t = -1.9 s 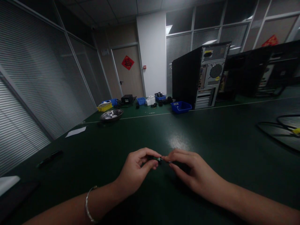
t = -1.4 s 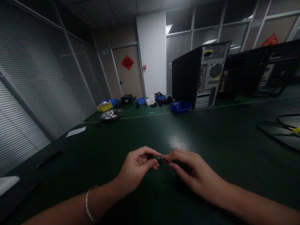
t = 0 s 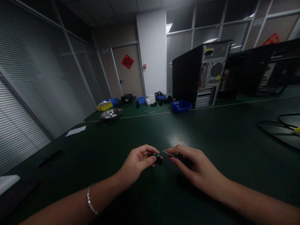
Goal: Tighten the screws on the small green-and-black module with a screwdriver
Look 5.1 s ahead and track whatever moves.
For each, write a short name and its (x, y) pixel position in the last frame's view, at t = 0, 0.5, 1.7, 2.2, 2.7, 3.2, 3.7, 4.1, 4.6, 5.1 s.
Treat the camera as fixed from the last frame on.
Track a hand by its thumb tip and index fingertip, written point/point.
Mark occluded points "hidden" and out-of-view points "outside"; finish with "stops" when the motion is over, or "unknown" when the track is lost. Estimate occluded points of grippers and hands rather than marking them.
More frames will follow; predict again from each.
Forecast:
small screwdriver: (175, 157) (175, 158) (180, 166) (181, 161) (183, 169) (181, 177) (179, 160) (180, 160) (178, 160) (179, 164)
black module housing: (158, 159) (159, 174) (158, 160) (158, 156) (158, 156) (158, 155) (162, 164) stops
small green circuit board: (157, 155) (164, 173) (176, 176) (179, 179) (175, 181) (176, 183) (166, 165) stops
left hand: (159, 158)/(160, 154) (163, 173)/(170, 171) (161, 172)/(162, 153) (160, 168)/(161, 150) (160, 165)/(162, 149) (159, 164)/(162, 150) (169, 179)/(165, 157) (170, 179)/(164, 158) (170, 179)/(165, 160) (167, 167)/(163, 158)
right hand: (172, 160)/(163, 156) (171, 160)/(165, 159) (181, 175)/(171, 174) (186, 171)/(174, 169) (183, 184)/(180, 180) (181, 189)/(165, 181) (169, 168)/(164, 153) (168, 169)/(164, 154) (168, 169)/(164, 155) (168, 173)/(162, 158)

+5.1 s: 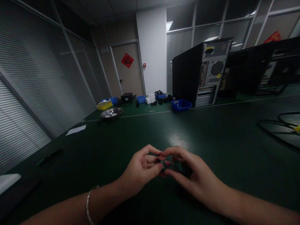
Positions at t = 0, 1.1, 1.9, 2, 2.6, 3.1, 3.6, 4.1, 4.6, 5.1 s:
small screwdriver: (178, 163) (173, 158) (172, 161) stops
black module housing: (162, 164) (153, 155) (156, 158) (156, 158) (157, 157) (157, 152) (155, 152) (154, 154) (155, 156) (157, 157)
small green circuit board: (164, 164) (153, 153) (155, 156) (155, 156) (156, 155) (157, 150) (156, 152) (154, 152) (155, 155) (156, 155)
left hand: (167, 166)/(163, 157) (159, 160)/(158, 151) (160, 162)/(160, 154) (160, 163)/(160, 154) (161, 161)/(160, 152) (155, 148)/(160, 147) (161, 157)/(157, 148) (158, 156)/(157, 149) (159, 160)/(160, 151) (161, 158)/(159, 151)
right hand: (167, 172)/(161, 157) (172, 162)/(165, 160) (171, 165)/(164, 163) (170, 165)/(164, 162) (171, 164)/(164, 161) (171, 167)/(158, 158) (172, 166)/(159, 155) stops

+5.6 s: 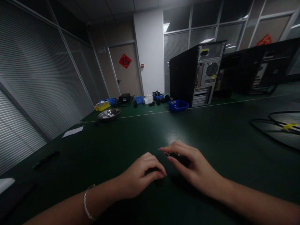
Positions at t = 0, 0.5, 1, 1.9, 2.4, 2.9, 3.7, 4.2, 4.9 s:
small screwdriver: (172, 156) (173, 156) (176, 167) (175, 160) (173, 168) (174, 159) (173, 159) (173, 161) (173, 163)
black module housing: (158, 175) (157, 171) (158, 172) (158, 161) (155, 156) (157, 159) (160, 164) (160, 162) (156, 161)
small green circuit board: (161, 167) (170, 181) (170, 181) (165, 173) (166, 173) (167, 168) (163, 164) (163, 165) (157, 161)
left hand: (163, 175)/(168, 177) (166, 183)/(162, 170) (166, 188)/(163, 170) (162, 171)/(161, 155) (159, 165)/(157, 152) (162, 170)/(161, 154) (168, 178)/(163, 159) (163, 169)/(162, 159) (160, 167)/(157, 158)
right hand: (169, 158)/(160, 152) (170, 162)/(163, 157) (176, 190)/(172, 177) (172, 178)/(169, 169) (173, 180)/(164, 174) (171, 175)/(167, 165) (166, 170)/(163, 163) (164, 170)/(161, 164) (165, 172)/(159, 163)

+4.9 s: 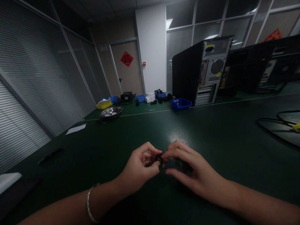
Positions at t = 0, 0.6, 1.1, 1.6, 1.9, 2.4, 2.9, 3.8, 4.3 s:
small screwdriver: (177, 162) (179, 155) (175, 156) (175, 156) (175, 157) (175, 157) (174, 158) (175, 156) (175, 160)
black module housing: (159, 160) (159, 157) (158, 152) (155, 154) (157, 156) (158, 155) (158, 157) (159, 150) (152, 153)
small green circuit board: (160, 160) (160, 155) (159, 151) (157, 154) (156, 154) (157, 153) (157, 155) (159, 148) (155, 152)
left hand: (163, 165)/(160, 156) (162, 156)/(159, 147) (158, 152)/(161, 147) (160, 159)/(163, 150) (161, 159)/(163, 150) (161, 158)/(163, 150) (162, 160)/(164, 152) (159, 153)/(158, 142) (162, 161)/(154, 149)
right hand: (169, 172)/(162, 162) (174, 157)/(170, 156) (173, 159)/(164, 154) (172, 160)/(162, 154) (172, 160)/(163, 157) (172, 160)/(166, 161) (173, 161)/(168, 162) (172, 159)/(160, 154) (171, 163)/(161, 160)

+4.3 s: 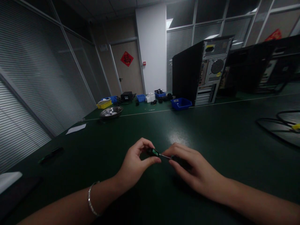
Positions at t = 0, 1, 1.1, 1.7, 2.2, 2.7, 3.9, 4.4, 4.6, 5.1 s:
small screwdriver: (174, 159) (174, 160) (174, 160) (176, 154) (176, 154) (176, 154) (176, 164) (167, 163) (166, 160) (166, 161)
black module housing: (152, 152) (155, 156) (155, 156) (159, 167) (163, 170) (162, 172) (154, 156) (144, 155) (144, 155) (151, 165)
small green circuit board: (155, 152) (156, 156) (156, 155) (162, 167) (166, 169) hidden (168, 171) (159, 170) (155, 162) (153, 162)
left hand: (161, 160)/(154, 149) (164, 163)/(162, 155) (163, 161)/(161, 153) (165, 177)/(169, 158) (170, 186)/(173, 164) (167, 186)/(175, 168) (162, 167)/(160, 148) (153, 166)/(152, 147) (151, 167)/(151, 147) (157, 184)/(156, 158)
right hand: (171, 163)/(161, 159) (170, 162)/(165, 165) (170, 162)/(165, 165) (173, 156)/(169, 158) (172, 155)/(169, 158) (172, 156)/(168, 159) (171, 174)/(167, 169) (162, 176)/(160, 169) (157, 173)/(157, 161) (157, 171)/(155, 163)

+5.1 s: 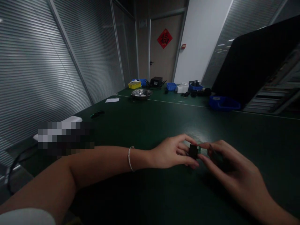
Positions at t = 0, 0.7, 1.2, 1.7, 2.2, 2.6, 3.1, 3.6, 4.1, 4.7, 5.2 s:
black module housing: (193, 151) (195, 150) (196, 150) (192, 148) (191, 143) (190, 144) (189, 147) (193, 148) (192, 149) (194, 142) (194, 148)
small green circuit board: (199, 150) (199, 151) (199, 151) (194, 148) (192, 143) (192, 144) (191, 146) (193, 146) (193, 148) (194, 140) (195, 148)
left hand: (200, 169)/(199, 148) (205, 168)/(202, 149) (205, 157)/(202, 149) (198, 151)/(198, 146) (193, 144)/(200, 144) (197, 151)/(203, 145) (198, 153)/(202, 148) (199, 152)/(203, 147) (199, 155)/(204, 150) (196, 142)/(201, 140) (199, 156)/(202, 140)
right hand: (203, 158)/(201, 151) (204, 158)/(200, 153) (203, 160)/(198, 151) (214, 152)/(209, 150) (209, 155)/(203, 153) (209, 155)/(205, 156) (207, 155)/(204, 159) (207, 154)/(202, 157) (208, 156)/(203, 158) (209, 154)/(203, 154) (208, 155)/(199, 153)

